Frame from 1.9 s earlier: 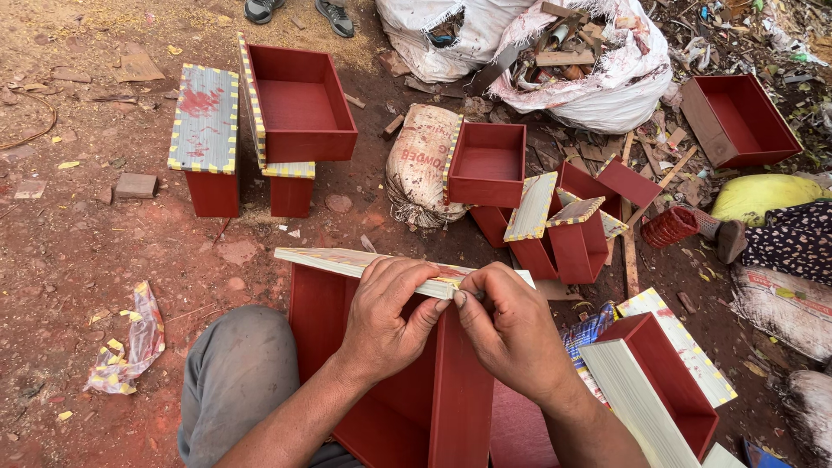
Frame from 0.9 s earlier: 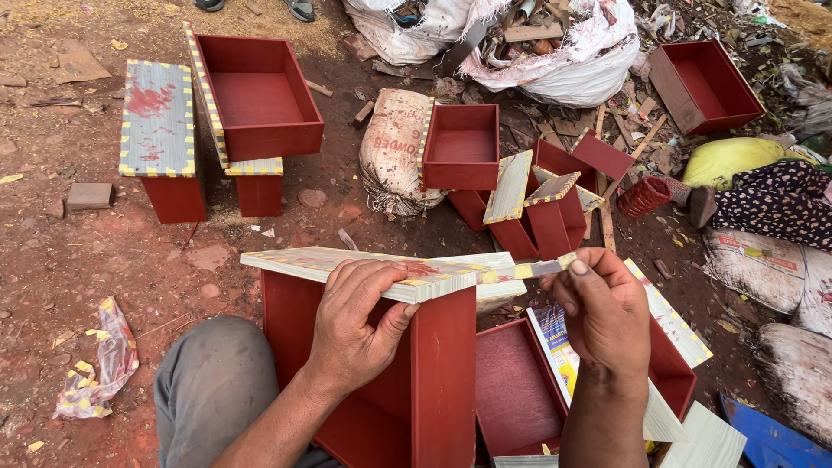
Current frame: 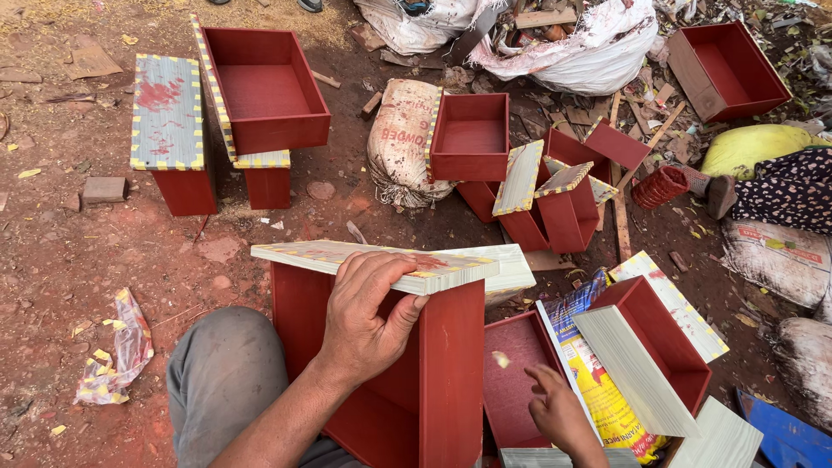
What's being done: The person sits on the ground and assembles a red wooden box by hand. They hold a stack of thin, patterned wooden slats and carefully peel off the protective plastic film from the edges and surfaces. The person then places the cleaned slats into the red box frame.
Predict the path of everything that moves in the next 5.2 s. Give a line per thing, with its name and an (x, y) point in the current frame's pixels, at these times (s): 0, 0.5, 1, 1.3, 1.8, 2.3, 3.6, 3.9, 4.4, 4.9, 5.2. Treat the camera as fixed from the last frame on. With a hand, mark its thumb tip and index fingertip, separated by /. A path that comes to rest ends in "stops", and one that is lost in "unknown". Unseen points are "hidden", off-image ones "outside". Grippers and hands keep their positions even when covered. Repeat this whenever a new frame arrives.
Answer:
red wooden drawer with grey wood-grain front: (382, 351) (398, 339) (395, 306) (393, 309) (395, 300) (346, 274) (223, 332) (218, 328) (234, 309) stops
left hand: (427, 300)/(415, 268) (470, 327)/(453, 286) (519, 410)/(523, 401) (520, 411)/(526, 396) (205, 273)/(199, 243) (236, 345)/(207, 256) (293, 387)/(273, 320) (290, 378)/(275, 314) (313, 342)/(299, 298) (312, 330)/(300, 289) (319, 329)/(296, 277)
right hand: (536, 398)/(527, 365) (534, 338)/(494, 315) (559, 316)/(528, 285) (545, 290)/(522, 270) (542, 285)/(524, 272) (520, 295)/(508, 279) (267, 410)/(228, 349) (270, 401)/(241, 349) (306, 365)/(272, 341) (304, 354)/(274, 341) (316, 343)/(281, 321)

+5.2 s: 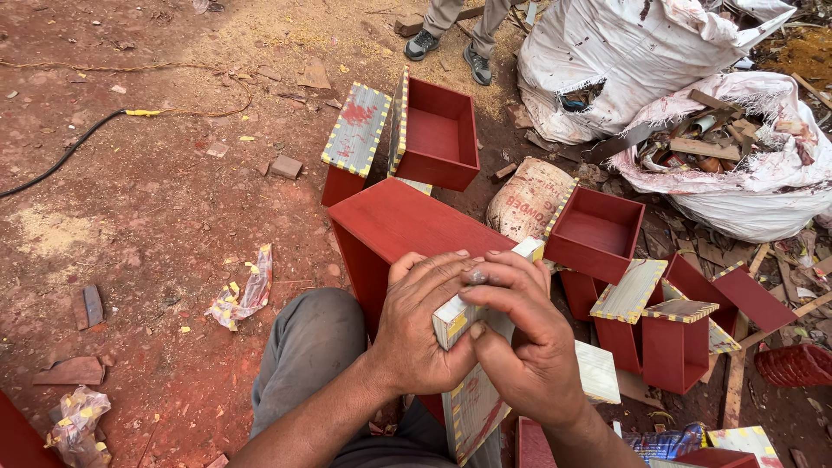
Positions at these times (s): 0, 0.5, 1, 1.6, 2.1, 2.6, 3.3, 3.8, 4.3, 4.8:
red wooden drawer with grey wood-grain front: (432, 279) (435, 277) (443, 283) (487, 297) (487, 296) (488, 297) (488, 291) (482, 294) stops
left hand: (483, 324)/(479, 276) (483, 320)/(484, 272) (501, 333)/(499, 269) (592, 388)/(590, 289) (589, 377)/(588, 285) (581, 383)/(582, 279) (592, 379)/(585, 277) (578, 371)/(573, 276) (571, 371)/(573, 275) (556, 376)/(565, 267)
right hand: (480, 332)/(464, 302) (470, 324)/(467, 314) (491, 337)/(499, 328) (603, 369)/(600, 361) (598, 371)/(590, 361) (585, 362)/(576, 363) (589, 370)/(583, 368) (588, 353)/(575, 363) (586, 352)/(580, 362) (568, 335)/(558, 342)

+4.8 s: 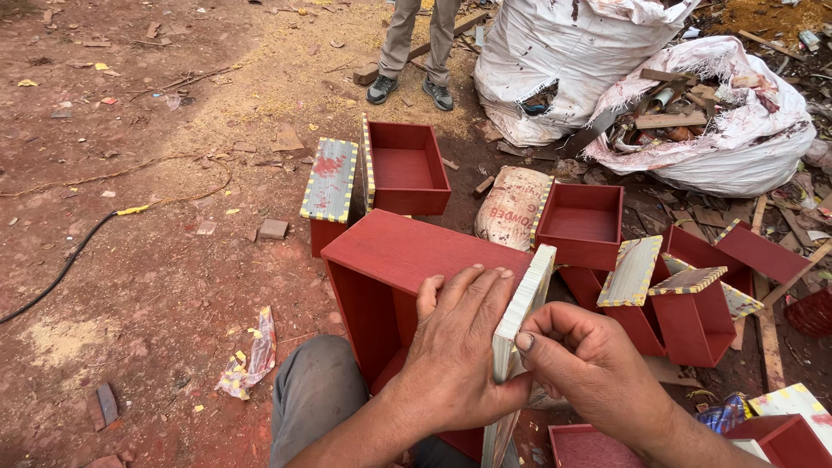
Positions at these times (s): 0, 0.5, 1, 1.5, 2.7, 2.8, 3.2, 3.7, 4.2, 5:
red wooden drawer with grey wood-grain front: (432, 312) (438, 316) (441, 307) (450, 305) (444, 298) (443, 298) (442, 298) (442, 300) (450, 299) (440, 300)
small piece of yellow tape: hidden hidden hidden hidden (548, 303) (527, 320) (487, 310) (537, 297) hidden hidden
left hand: (520, 380)/(503, 274) (519, 381)/(521, 289) (505, 339)/(511, 284) (499, 334)/(506, 277) (493, 329)/(501, 275) (492, 325)/(500, 275) (489, 328)/(497, 276) (485, 313)/(492, 263) (477, 315)/(487, 265) (481, 327)/(491, 270)
right hand: (523, 337)/(519, 346) (528, 330)/(525, 327) outside outside (564, 310)/(550, 306) (548, 318)/(534, 312) (495, 311)/(492, 320) (552, 306)/(545, 307) (550, 376)/(539, 352) (498, 308)/(493, 299)

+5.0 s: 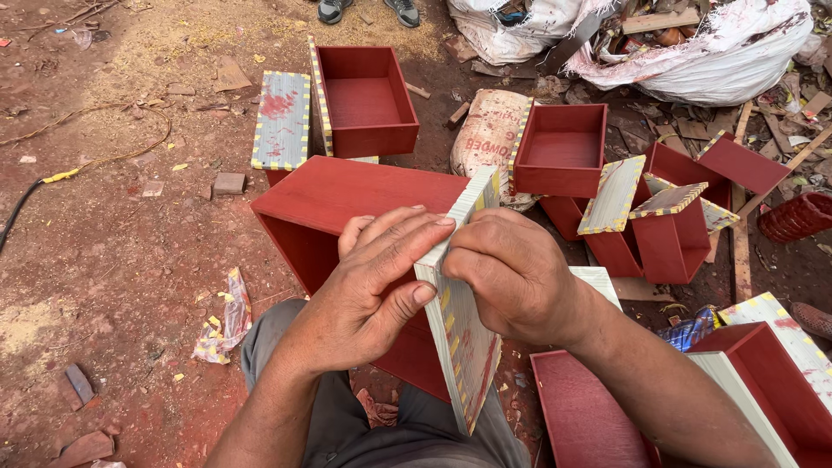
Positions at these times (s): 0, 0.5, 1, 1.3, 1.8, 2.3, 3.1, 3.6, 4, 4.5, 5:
red wooden drawer with grey wood-grain front: (387, 266) (388, 268) (386, 268) (387, 270) (382, 272) (380, 276) (376, 283) (368, 282) stops
left hand: (437, 295)/(447, 225) (434, 293)/(445, 229) (433, 292)/(444, 226) (434, 297)/(445, 230) (432, 294)/(442, 228) (432, 300)/(443, 233) (434, 310)/(442, 238) (433, 306)/(438, 237) (427, 300)/(433, 233) stops
right hand: (457, 268)/(449, 262) (451, 283)/(445, 273) (454, 285)/(448, 268) (451, 284)/(445, 277) (445, 291)/(441, 271) (454, 289)/(447, 279) (469, 304)/(450, 284) (460, 301)/(457, 282) (439, 291)/(447, 294) (458, 272)/(456, 284) (456, 272)/(450, 280)

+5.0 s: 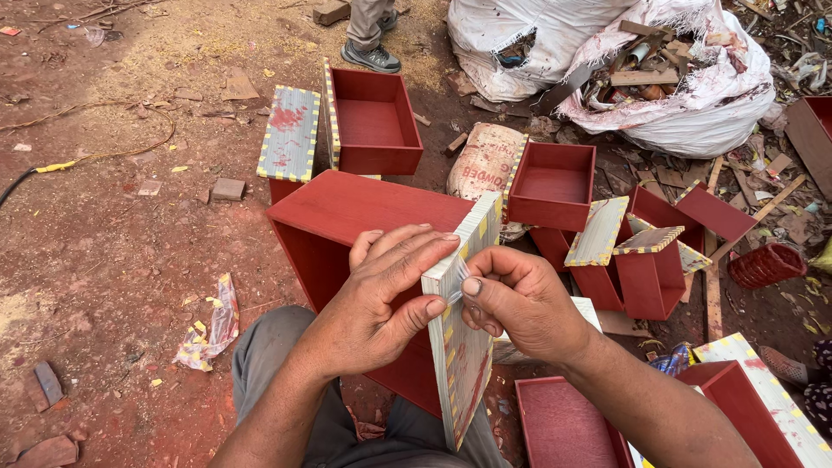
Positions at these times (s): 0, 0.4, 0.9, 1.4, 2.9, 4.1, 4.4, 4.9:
left hand: (449, 310)/(454, 241) (456, 317)/(451, 243) (452, 312)/(448, 242) (455, 313)/(446, 242) (443, 317)/(438, 272) (432, 315)/(425, 274) (435, 316)/(429, 277) (431, 318)/(425, 284)

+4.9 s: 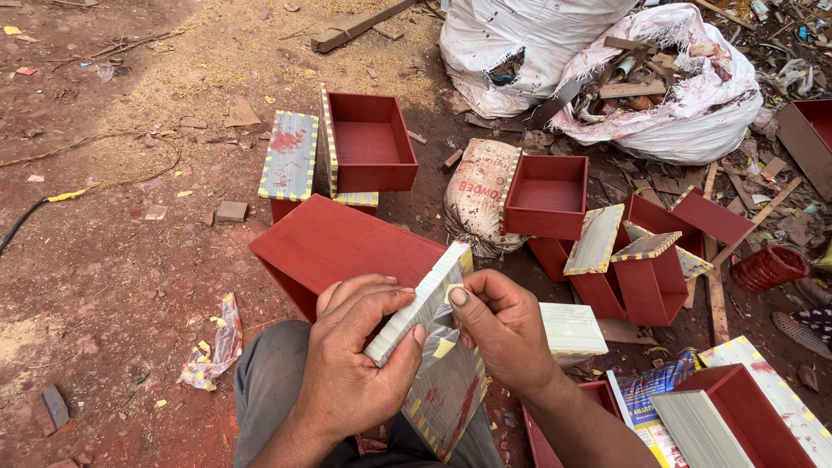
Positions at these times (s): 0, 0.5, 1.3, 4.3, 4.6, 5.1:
red wooden drawer with grey wood-grain front: (372, 302) (372, 299) (373, 301) (382, 273) (395, 301) (376, 306)
left hand: (418, 333)/(412, 299) (418, 331)/(410, 300) (417, 337)/(410, 305) (434, 300)/(424, 279) (404, 326)/(394, 300) (405, 323)/(396, 304)
right hand: (460, 294)/(453, 302) (470, 281)/(467, 284) (465, 274)/(468, 272) (415, 297)/(403, 317) (459, 288)/(452, 304) (485, 307)/(468, 322)

